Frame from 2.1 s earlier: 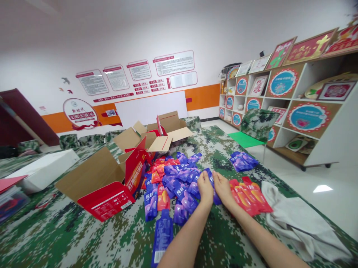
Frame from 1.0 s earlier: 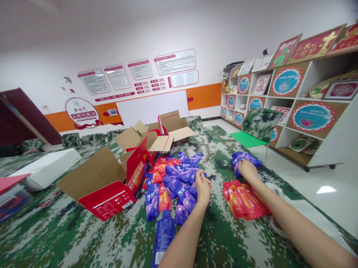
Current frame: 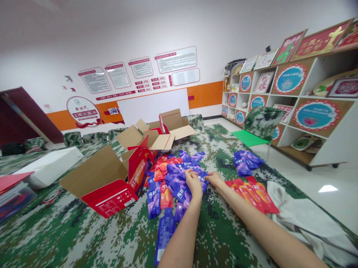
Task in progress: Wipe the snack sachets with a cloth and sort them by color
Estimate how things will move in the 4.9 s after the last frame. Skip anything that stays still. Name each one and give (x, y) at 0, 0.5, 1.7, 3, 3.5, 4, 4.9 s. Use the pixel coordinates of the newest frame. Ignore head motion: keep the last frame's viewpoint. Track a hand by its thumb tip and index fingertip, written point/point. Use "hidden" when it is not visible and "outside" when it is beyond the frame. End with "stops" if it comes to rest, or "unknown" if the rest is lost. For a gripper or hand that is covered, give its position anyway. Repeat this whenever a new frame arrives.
purple snack sachet: (202, 181) (217, 183) (219, 175) hidden (253, 162) stops
purple snack sachet: (198, 157) (198, 157) (198, 157) (198, 157) (198, 157) (203, 157) (211, 158)
left hand: (192, 174)/(193, 170) (214, 173)/(216, 173) (221, 179)/(224, 183) (214, 181)/(219, 183) (210, 179)/(215, 180) stops

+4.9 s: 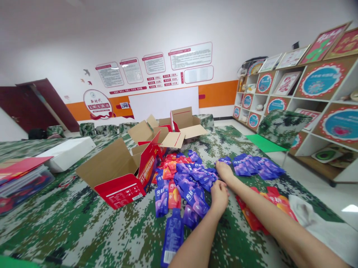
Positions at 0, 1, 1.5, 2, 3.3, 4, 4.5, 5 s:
purple snack sachet: (224, 162) (238, 170) (250, 164) (249, 168) (249, 168) (249, 168) hidden hidden
purple snack sachet: hidden hidden hidden (203, 175) (201, 173) (239, 185) (246, 190) (247, 187)
left hand: (221, 184)/(227, 186) (237, 176)/(236, 173) (247, 165)/(246, 163) (224, 173)/(224, 170) (209, 183)/(205, 177) (241, 182)/(238, 182) (238, 182)/(240, 185) (238, 182)/(239, 182)
right hand: (220, 166)/(218, 166) (244, 172)/(240, 176) (256, 165)/(250, 171) (259, 162)/(262, 161) (236, 185)/(232, 180) (244, 178)/(240, 176) (246, 175)/(244, 176) (254, 175)/(246, 182)

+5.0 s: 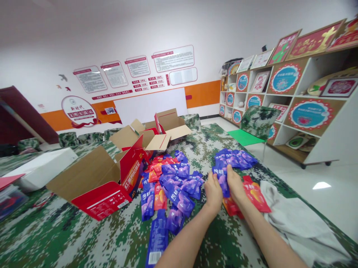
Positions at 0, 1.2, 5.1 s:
purple snack sachet: (222, 179) (242, 158) (242, 161)
purple snack sachet: (193, 185) (195, 181) (204, 179)
left hand: (214, 175)/(216, 175) (199, 182)/(192, 173) (202, 172)/(198, 169)
right hand: (226, 167)/(222, 174) (243, 155)/(244, 152) (209, 176)/(209, 178)

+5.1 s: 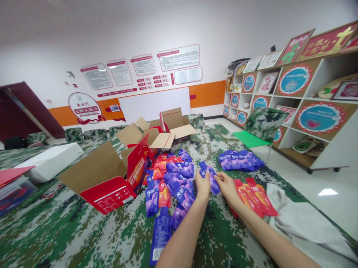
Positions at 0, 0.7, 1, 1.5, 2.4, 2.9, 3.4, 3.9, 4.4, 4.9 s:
purple snack sachet: (210, 178) (215, 182) (221, 178) (227, 164) stops
purple snack sachet: (187, 170) (187, 170) (187, 170) (187, 170) (187, 170) (187, 170) (201, 169) (209, 183) (207, 184) (204, 191)
left hand: (207, 171)/(203, 168) (208, 171)/(211, 172) (218, 178)/(219, 178) (220, 183)/(225, 184) (203, 174)/(207, 173) (199, 174)/(203, 172) (200, 174)/(196, 167) (203, 177)/(204, 179) (206, 180)/(205, 178) (196, 175)/(199, 177)
right hand: (214, 176)/(215, 177) (216, 172)/(214, 176) (224, 168)/(223, 173) (229, 153)/(229, 160) (197, 164)/(194, 157) (192, 163)/(193, 161) (207, 166)/(208, 160) (214, 176)/(213, 178) (212, 180)/(209, 183) (207, 185)/(202, 185)

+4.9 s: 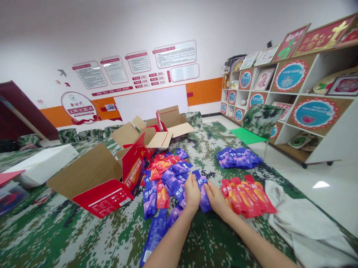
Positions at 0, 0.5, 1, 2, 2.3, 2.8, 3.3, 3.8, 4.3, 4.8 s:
purple snack sachet: (202, 191) (242, 156) (241, 159) (241, 159) hidden hidden hidden hidden hidden hidden
purple snack sachet: (181, 195) (181, 195) (181, 195) (203, 184) (209, 178) (210, 180) (199, 195) (230, 158) stops
purple snack sachet: (174, 217) (174, 217) (174, 217) (174, 217) (174, 217) (174, 217) (174, 217) (174, 217) (194, 213) (205, 206)
left hand: (193, 175)/(197, 177) (198, 179)/(200, 177) (191, 175)/(194, 173) (192, 176)/(196, 176) (208, 185)/(209, 185) (207, 182)/(208, 182) (191, 174)/(196, 181) (198, 182)/(203, 180) (202, 203)/(198, 196) (211, 192)/(208, 186)
right hand: (205, 185)/(200, 185) (238, 153)/(238, 157) (221, 167)/(223, 161) unknown

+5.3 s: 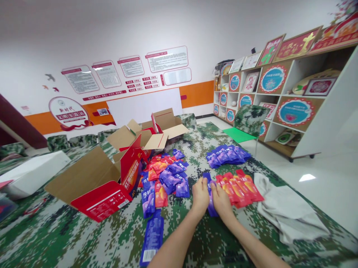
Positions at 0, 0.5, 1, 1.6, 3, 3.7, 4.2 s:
purple snack sachet: (210, 194) (208, 179) (213, 163) (226, 154) stops
purple snack sachet: (178, 167) (178, 167) (178, 167) (178, 167) (198, 166) (208, 174) (207, 172)
left hand: (206, 179)/(209, 186) (208, 181)/(209, 183) (205, 181)/(208, 180) (206, 187)/(210, 185) (200, 180)/(201, 173) (207, 179)/(207, 181) (205, 177)/(207, 178)
right hand: (213, 183)/(209, 184) (214, 183)/(212, 186) (218, 163)/(219, 167) (220, 153)/(223, 154) (205, 165)/(205, 169) (209, 164)/(208, 166) (210, 163)/(207, 166)

